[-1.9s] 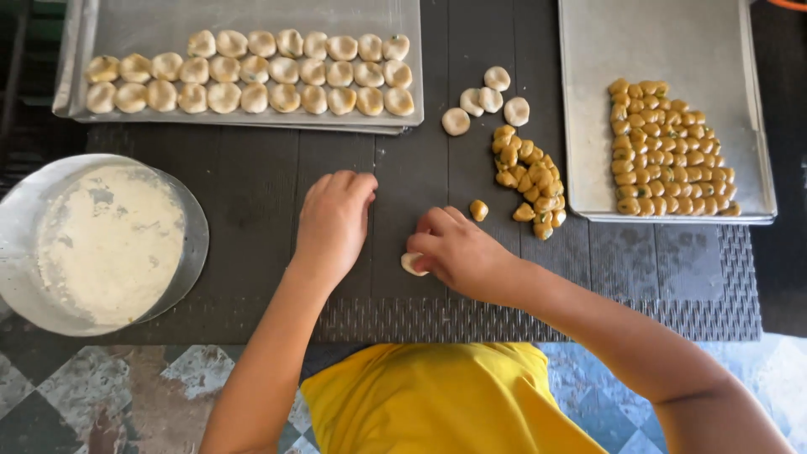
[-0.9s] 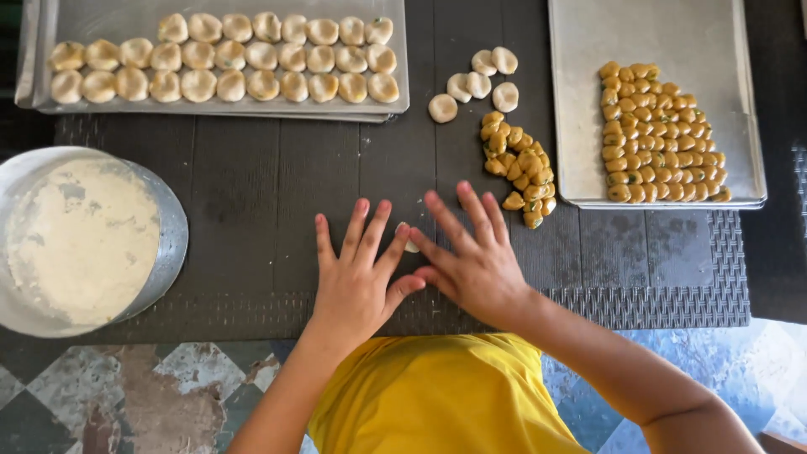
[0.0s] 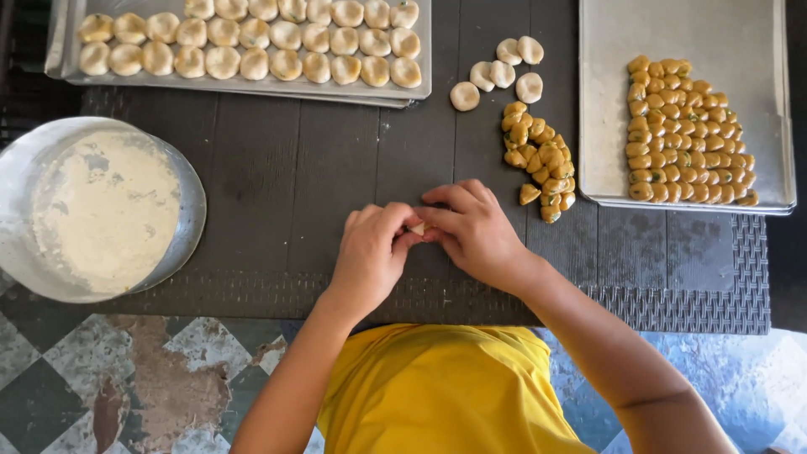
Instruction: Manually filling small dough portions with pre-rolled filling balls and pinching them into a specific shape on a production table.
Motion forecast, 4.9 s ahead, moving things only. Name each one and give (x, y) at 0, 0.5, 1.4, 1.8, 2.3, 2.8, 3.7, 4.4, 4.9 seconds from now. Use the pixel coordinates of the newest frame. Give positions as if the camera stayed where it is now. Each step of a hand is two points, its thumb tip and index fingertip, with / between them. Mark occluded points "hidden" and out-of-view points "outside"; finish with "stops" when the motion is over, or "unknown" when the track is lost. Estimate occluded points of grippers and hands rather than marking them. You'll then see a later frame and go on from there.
small pale dough piece: (417, 228) (429, 231) (428, 233) (426, 238) (436, 230) (463, 60) stops
golden filling ball: (530, 194) (530, 194) (530, 194) (530, 194) (525, 208) (521, 222) (480, 213) stops
large metal baking tray: hidden hidden hidden hidden hidden hidden outside outside (142, 401)
bunch of small dough pieces: hidden hidden hidden hidden hidden hidden outside outside (33, 307)
left hand: (423, 239)/(414, 226) (427, 234)/(429, 203) (421, 239)/(423, 232) (388, 224)/(401, 218) (443, 239)/(441, 221) (472, 171)/(475, 168) outside unknown
right hand: (419, 232)/(420, 217) (438, 228)/(437, 212) (436, 233)/(437, 210) (427, 245)/(424, 206) (528, 204)/(520, 193) (513, 224)/(513, 213) (381, 305)/(363, 276) (401, 284)/(374, 257) outside

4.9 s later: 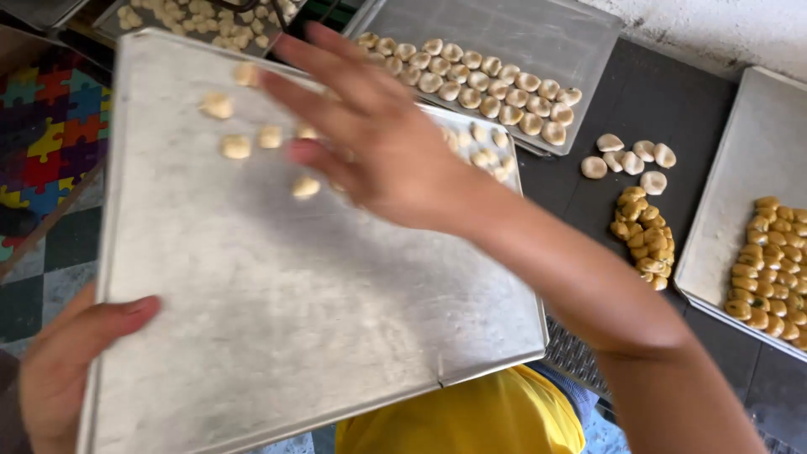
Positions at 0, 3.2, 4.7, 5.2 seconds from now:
large metal baking tray: (309, 246) (251, 165) hidden hidden
bunch of small dough pieces: (340, 136) (474, 179) stops
small pale dough piece: hidden hidden (387, 144) (496, 121)
right hand: (300, 142)/(281, 77) (432, 126)/(431, 105) (394, 136)/(386, 126) (505, 117)/(491, 107)

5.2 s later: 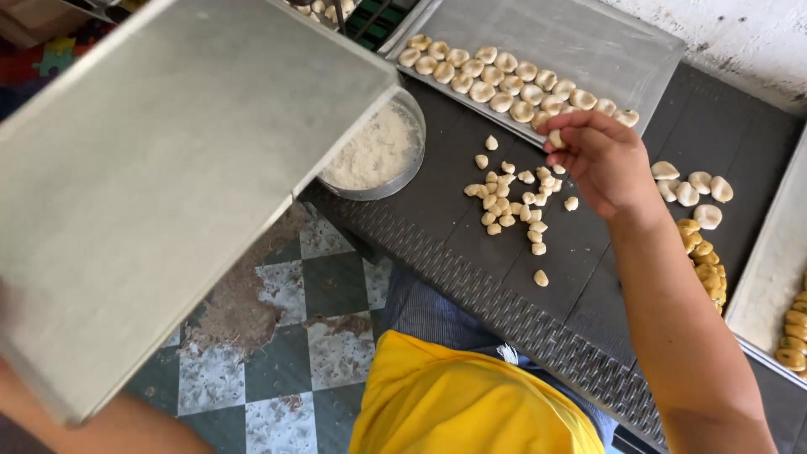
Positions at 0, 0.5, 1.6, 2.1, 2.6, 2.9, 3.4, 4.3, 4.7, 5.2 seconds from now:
golden filling ball: (635, 285) (635, 285) (635, 285) (635, 285) (635, 285) (635, 285) (635, 285) (579, 299) (602, 306) hidden
large metal baking tray: hidden (153, 83) outside hidden hidden hidden hidden hidden hidden hidden
small pale dough piece: (556, 139) (619, 195) (605, 273) (575, 293) (537, 252) (556, 269) (587, 296) (579, 294) (605, 299) (596, 290)
small pale dough piece: (541, 277) (541, 277) (541, 277) (541, 277) (543, 258) (545, 247) stops
right hand: (567, 136)/(552, 124) (629, 189)/(615, 177) (614, 283)/(608, 264) (562, 298)/(565, 281) (527, 254)/(532, 242) (556, 252)/(554, 234) (576, 325)/(591, 291) (592, 297)/(599, 279) (614, 304)/(620, 289) (602, 305)/(604, 286)

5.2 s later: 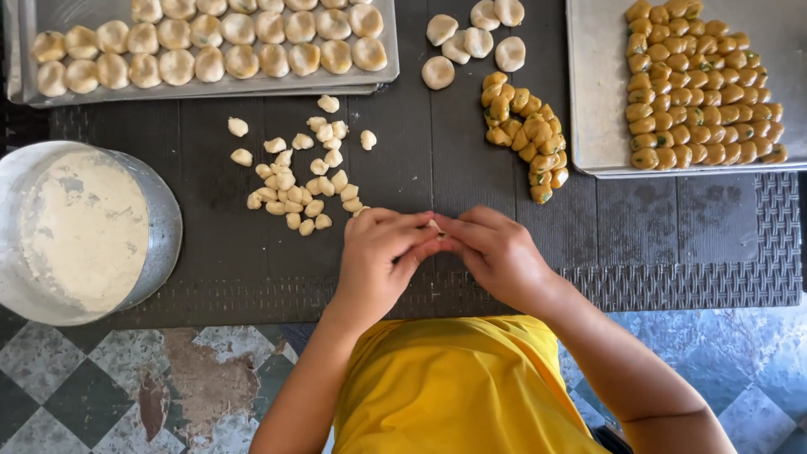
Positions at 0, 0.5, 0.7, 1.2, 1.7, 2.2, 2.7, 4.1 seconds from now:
small pale dough piece: (435, 227) (435, 232) (437, 237) (435, 243) (433, 116) stops
small pale dough piece: (367, 140) (367, 140) (367, 140) (394, 170) (421, 202) (451, 235) (449, 225) (450, 233)
left hand: (440, 240)/(436, 229) (408, 221)/(414, 202) (388, 223)/(402, 211) (377, 143)/(379, 132) (422, 221)/(412, 195) (467, 279)/(444, 214) (444, 229)/(438, 208) (451, 242)/(445, 233)
right hand: (446, 241)/(437, 220) (427, 235)/(435, 198) (433, 246)/(436, 200) (432, 247)/(429, 228) (417, 210)/(416, 189) (451, 250)/(447, 207) (528, 121)/(516, 98) (454, 246)/(448, 224)

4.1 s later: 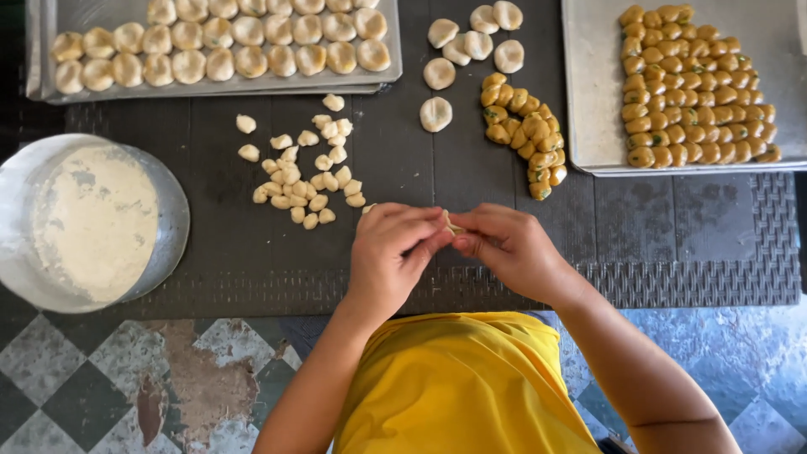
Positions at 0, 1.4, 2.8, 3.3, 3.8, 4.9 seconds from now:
small pale dough piece: (368, 208) (405, 227) (451, 218) (456, 219) (457, 232) (448, 227)
small pale dough piece: (451, 226) (565, 20) (538, 33) stops
golden filling ball: hidden hidden (513, 90) (468, 213) hidden hidden
left hand: (452, 234)/(447, 225) (408, 237)/(401, 213) (463, 272)/(462, 226) (451, 214)/(447, 208) (448, 235)/(451, 219) (445, 227)/(443, 205)
right hand: (456, 239)/(450, 219) (555, 50)/(555, 56) (503, 102)/(511, 80) (466, 223)/(470, 196) (453, 240)/(453, 221) (456, 227)/(448, 212)

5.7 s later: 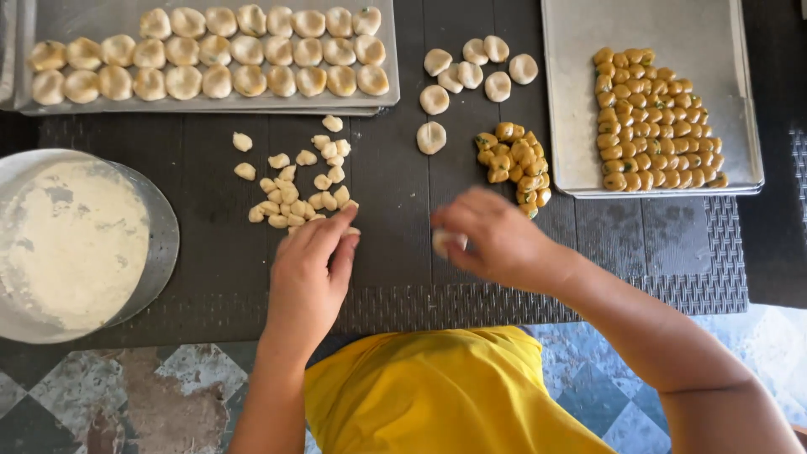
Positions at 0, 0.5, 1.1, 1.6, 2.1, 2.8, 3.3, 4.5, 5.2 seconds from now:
small pale dough piece: (446, 241) (463, 117) stops
small pale dough piece: (352, 232) (437, 234) (441, 245) (441, 249) (444, 244) (441, 249) (450, 243) (436, 263) (490, 93)
golden filling ball: hidden hidden hidden (452, 235) (514, 187) (500, 187) (500, 187) (500, 187) hidden
left hand: (351, 238)/(358, 212) (423, 252)/(426, 211) (456, 302)/(447, 245) (437, 235)/(433, 233) (433, 240)/(433, 237) (445, 265)/(441, 242) (445, 262)/(439, 230) (367, 220)/(349, 212) (416, 239)/(418, 223)
right hand: (439, 240)/(436, 227) (435, 243)/(429, 231) (498, 175)/(490, 160) (457, 254)/(455, 247) (512, 194)/(517, 183) (446, 251)/(444, 227) (454, 244)/(453, 230) (434, 265)/(427, 228) (443, 179)/(455, 168)

